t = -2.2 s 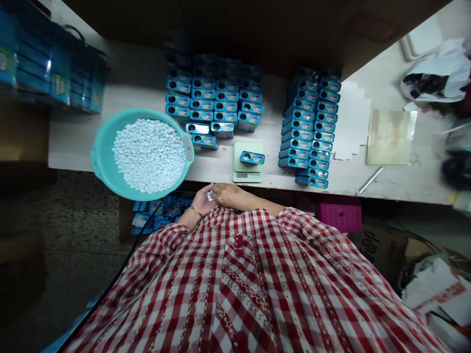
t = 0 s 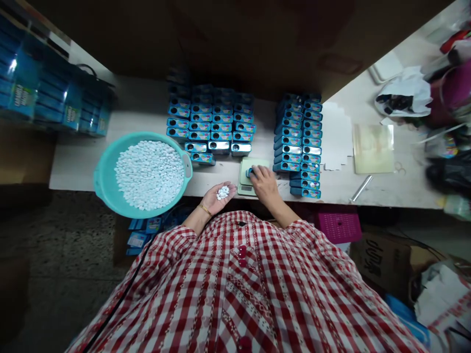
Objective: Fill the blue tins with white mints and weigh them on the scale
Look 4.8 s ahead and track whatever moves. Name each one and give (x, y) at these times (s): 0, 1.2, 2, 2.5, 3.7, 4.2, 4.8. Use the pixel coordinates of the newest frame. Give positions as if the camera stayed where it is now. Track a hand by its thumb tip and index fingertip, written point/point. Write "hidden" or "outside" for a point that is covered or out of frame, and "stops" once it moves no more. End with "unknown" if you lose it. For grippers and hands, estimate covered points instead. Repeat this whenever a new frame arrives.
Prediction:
handful of white mints: (222, 192) (223, 203) (230, 186) (214, 193) (230, 187) (217, 190) (209, 195)
left hand: (225, 185)/(229, 181) (226, 194)/(230, 193) (231, 178)/(236, 174) (216, 186)/(220, 179) (233, 181)/(239, 174) (220, 184)/(225, 176) (211, 187)/(214, 185)
right hand: (249, 180)/(245, 178) (229, 205)/(225, 203) (256, 172)/(252, 170) (280, 170)/(277, 169) (257, 172)/(253, 171) (267, 167)/(263, 164) (261, 179)/(262, 165)

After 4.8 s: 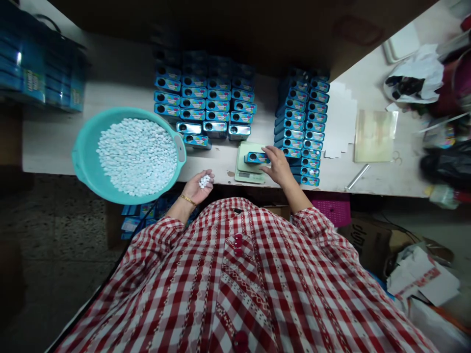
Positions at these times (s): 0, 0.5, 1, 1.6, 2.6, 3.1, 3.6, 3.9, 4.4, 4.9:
blue mint tin: (258, 158) (219, 140) stops
blue mint tin: (291, 153) (291, 153) (286, 152) (255, 158) (253, 160) (245, 158) (203, 151) stops
blue mint tin: (291, 143) (291, 143) (291, 143) (291, 143) (291, 143) (291, 143) (291, 143) (286, 144) (253, 159) (254, 159)
handful of white mints: (205, 181) (195, 186) (202, 162) (219, 178) (217, 187) (206, 180) (197, 171) (208, 176) (215, 181) (210, 193)
left hand: (207, 173)/(210, 171) (194, 177)/(197, 175) (203, 156)/(206, 152) (219, 170)/(226, 166) (217, 179)/(223, 177) (205, 172)/(210, 170) (198, 164)/(203, 160) (210, 168)/(214, 166) (217, 174)/(222, 171) (212, 182)/(218, 180)
right hand: (260, 166)/(261, 150) (224, 148)/(221, 137) (286, 158)/(286, 158) (238, 172)/(233, 167) (236, 181)/(232, 176) (247, 164)/(244, 154) (242, 150)/(238, 142) (287, 150)/(286, 149) (242, 169)/(238, 166) (217, 191)/(214, 189)

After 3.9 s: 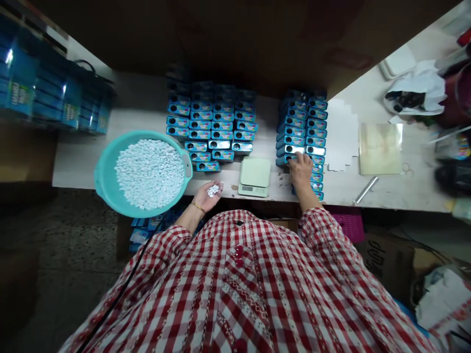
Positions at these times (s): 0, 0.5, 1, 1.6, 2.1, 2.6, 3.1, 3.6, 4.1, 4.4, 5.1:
blue mint tin: (288, 159) (255, 174) stops
handful of white mints: (213, 190) (219, 196) (214, 207) (228, 195) (225, 193) (221, 204) (218, 208) (229, 197) (222, 193) (220, 197) (227, 205)
left hand: (214, 183)/(218, 181) (221, 188)/(226, 186) (216, 196)/(222, 195) (230, 187)/(236, 184) (227, 185)/(235, 181) (225, 191)/(235, 188) (222, 197)/(233, 193) (231, 187)/(238, 184) (222, 185)/(230, 181) (223, 193)/(228, 187) (230, 202)/(233, 198)
right hand: (290, 165)/(288, 163) (245, 184)/(241, 181) (221, 205)/(218, 203) (238, 190)/(236, 188) (252, 176)/(248, 174) (227, 204)/(223, 200) (223, 210)/(219, 208) (236, 195)/(232, 194) (261, 174)/(257, 173) (272, 178)/(266, 177) (254, 188)/(253, 176)

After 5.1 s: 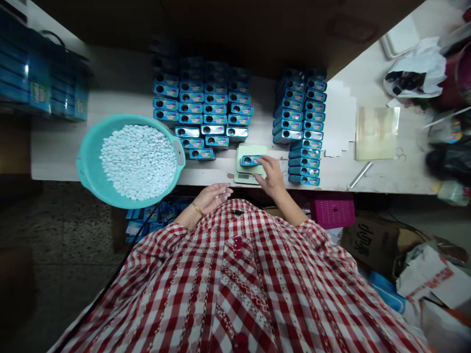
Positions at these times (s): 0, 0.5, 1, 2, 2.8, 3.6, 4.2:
blue mint tin: (252, 161) (251, 161) (246, 164) (204, 164) stops
blue mint tin: (305, 179) (305, 179) (305, 179) (300, 181) (253, 160) (253, 160) (247, 160)
handful of white mints: (223, 193) hidden hidden (218, 184) hidden hidden (223, 174)
left hand: (226, 190)/(228, 186) (219, 180)/(217, 180) (230, 161)/(228, 159) (226, 173)/(225, 176) (216, 174)/(226, 174) (221, 179)/(230, 180) (220, 166)/(227, 163)
right hand: (250, 175)/(249, 162) (257, 166)/(256, 150) (248, 169)/(246, 159) (299, 185)/(297, 186) (219, 190)/(214, 186) (225, 195)/(219, 192) (253, 166)/(251, 156)

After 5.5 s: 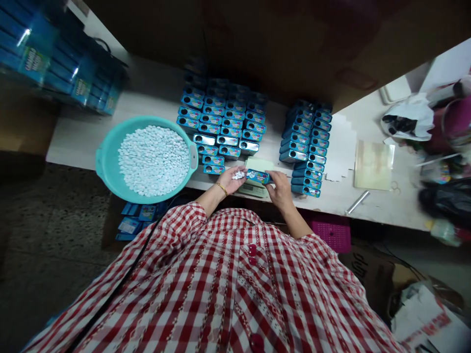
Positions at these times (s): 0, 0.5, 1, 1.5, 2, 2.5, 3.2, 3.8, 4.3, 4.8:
blue mint tin: (258, 176) (262, 174) (262, 173) (262, 173) (242, 174) (213, 178) stops
blue mint tin: (306, 190) (306, 190) (306, 190) (306, 190) (306, 190) (306, 190) (278, 185) (259, 175) stops
handful of white mints: (238, 175) (226, 182) (225, 189) (234, 195) (213, 195) (205, 192) (227, 195) (222, 194) (227, 192) (239, 186)
left hand: (239, 167)/(245, 164) (227, 175)/(232, 172) (226, 190)/(229, 179) (237, 197)/(238, 190) (217, 191)/(217, 186) (210, 189)/(209, 185) (232, 192)/(234, 187) (227, 191)/(228, 185) (232, 188)/(234, 184) (242, 188)/(244, 183)
right hand: (267, 182)/(264, 172) (265, 179)/(270, 168) (300, 183)/(302, 177) (247, 205)/(243, 202) (248, 180)/(245, 169) (243, 185)/(241, 179) (286, 190)/(282, 189) (281, 182)/(277, 175) (277, 179)/(274, 172) (267, 191)/(266, 180)

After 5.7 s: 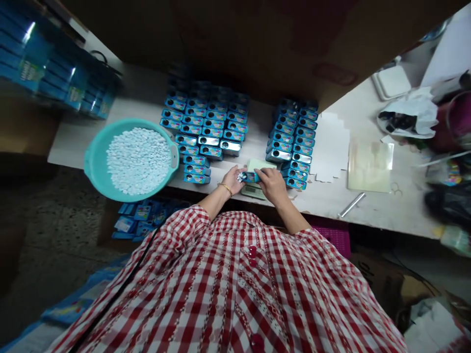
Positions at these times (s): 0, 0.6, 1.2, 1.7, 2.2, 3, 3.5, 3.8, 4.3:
blue mint tin: (252, 177) (248, 179) (258, 183) (268, 178) (264, 175) stops
handful of white mints: (241, 176) (238, 176) (245, 177) (248, 177) (223, 187) (220, 204) (232, 191) (228, 194) (222, 194)
left hand: (237, 165)/(247, 167) (244, 168)/(246, 167) (247, 168)/(252, 167) (249, 169)/(254, 167) (224, 179)/(228, 179) (227, 196)/(229, 195) (233, 185)/(239, 181) (230, 187)/(235, 184) (224, 187)/(229, 184)
right hand: (258, 180)/(254, 171) (250, 183)/(242, 173) (265, 187)/(260, 176) (275, 184)/(274, 173) (269, 183)/(275, 170) (225, 210)/(224, 209) (259, 175)/(254, 174) (270, 173)/(266, 171) (276, 178)/(279, 168)

